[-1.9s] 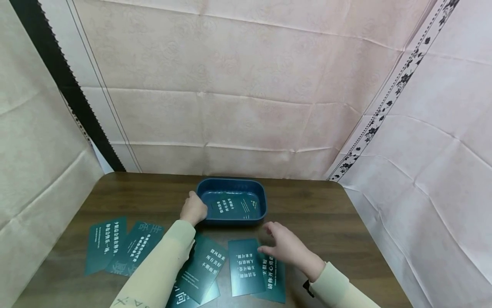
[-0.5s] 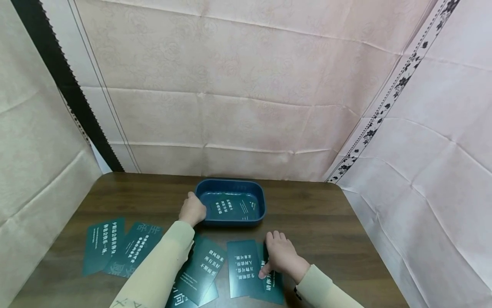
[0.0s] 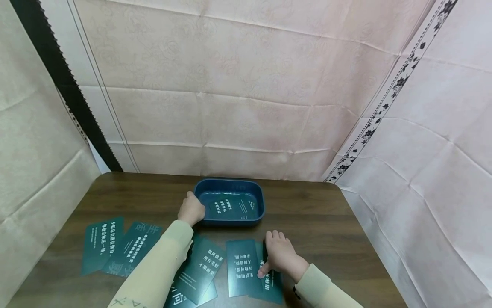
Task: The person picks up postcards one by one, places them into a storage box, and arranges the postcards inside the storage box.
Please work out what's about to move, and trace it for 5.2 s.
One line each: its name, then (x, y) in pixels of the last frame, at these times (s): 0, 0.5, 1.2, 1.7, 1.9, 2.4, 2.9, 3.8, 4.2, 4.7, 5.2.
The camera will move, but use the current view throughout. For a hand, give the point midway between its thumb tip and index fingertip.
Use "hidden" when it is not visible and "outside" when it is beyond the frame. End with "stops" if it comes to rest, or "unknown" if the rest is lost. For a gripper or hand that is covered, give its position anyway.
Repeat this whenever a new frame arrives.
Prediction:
teal postcard with two lines of white text: (268, 277) (267, 277) (272, 272) (285, 261) (287, 257) (289, 233) (284, 215) (244, 197) (238, 202) (233, 203) (232, 204)
right hand: (261, 259) (262, 256) (267, 252) (283, 238) (287, 232) (294, 212) (294, 197) (260, 189) (251, 191) (245, 193) (244, 195)

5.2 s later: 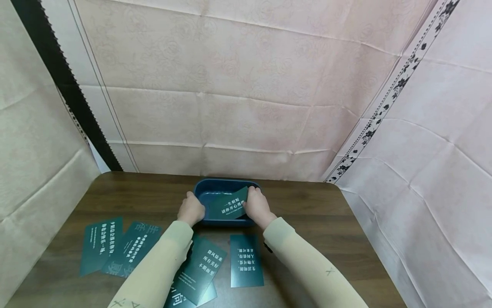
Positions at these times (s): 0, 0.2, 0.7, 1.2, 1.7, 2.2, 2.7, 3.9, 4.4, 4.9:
right hand: (244, 195) (244, 195) (244, 195) (241, 199) (241, 202) (240, 201) (240, 195) (258, 223) (251, 239) (250, 240)

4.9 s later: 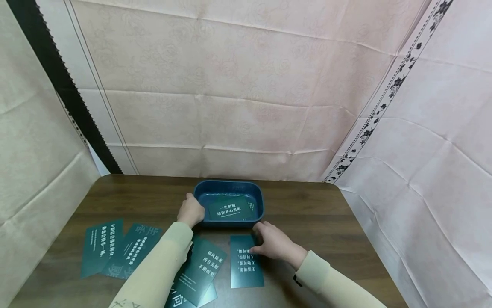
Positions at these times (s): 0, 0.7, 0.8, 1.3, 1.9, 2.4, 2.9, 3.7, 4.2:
teal postcard with four lines of white text: (247, 261) (247, 261) (247, 261) (247, 261) (247, 262) (247, 263) (248, 262) (250, 259) (252, 249)
right hand: (249, 241) (246, 247) (246, 247) (246, 249) (246, 248) (246, 248) (246, 247) (256, 237) (259, 227)

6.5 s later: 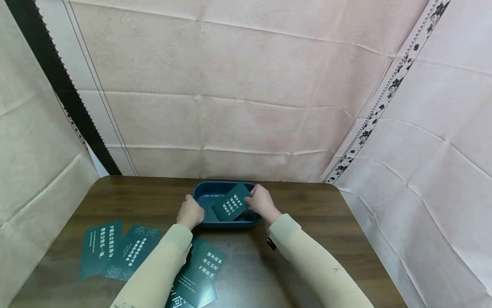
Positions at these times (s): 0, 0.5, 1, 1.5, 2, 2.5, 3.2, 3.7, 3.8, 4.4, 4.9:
right hand: (246, 197) (245, 197) (242, 200) (241, 202) (240, 202) (236, 202) (226, 234) (217, 254) (216, 255) (215, 262) (216, 261)

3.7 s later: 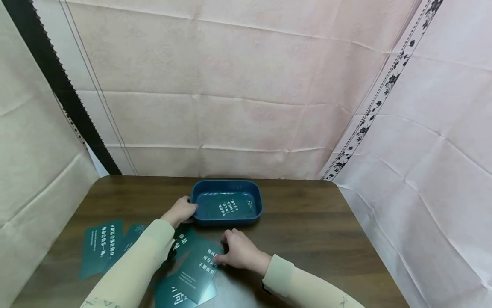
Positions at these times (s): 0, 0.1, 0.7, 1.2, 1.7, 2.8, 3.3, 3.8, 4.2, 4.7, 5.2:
teal postcard with three lines of white text: (198, 269) (198, 269) (196, 270) (197, 269) (198, 268) (225, 251) (234, 211) (236, 197) (229, 201) (226, 205) (225, 206)
right hand: (216, 252) (215, 252) (215, 259) (216, 258) (218, 251) (239, 231) (252, 201) (251, 192) (243, 197) stops

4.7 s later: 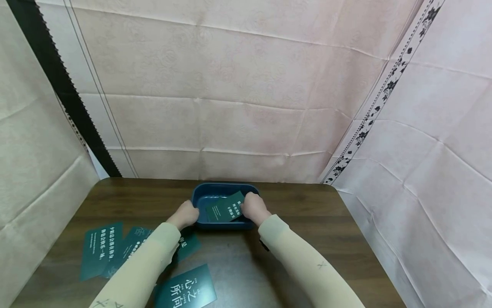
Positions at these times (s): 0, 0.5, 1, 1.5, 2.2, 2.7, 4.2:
left hand: (192, 206) (192, 208) (193, 208) (192, 207) (192, 204) (193, 240) (184, 284)
right hand: (241, 204) (242, 203) (241, 203) (239, 198) (255, 197) stops

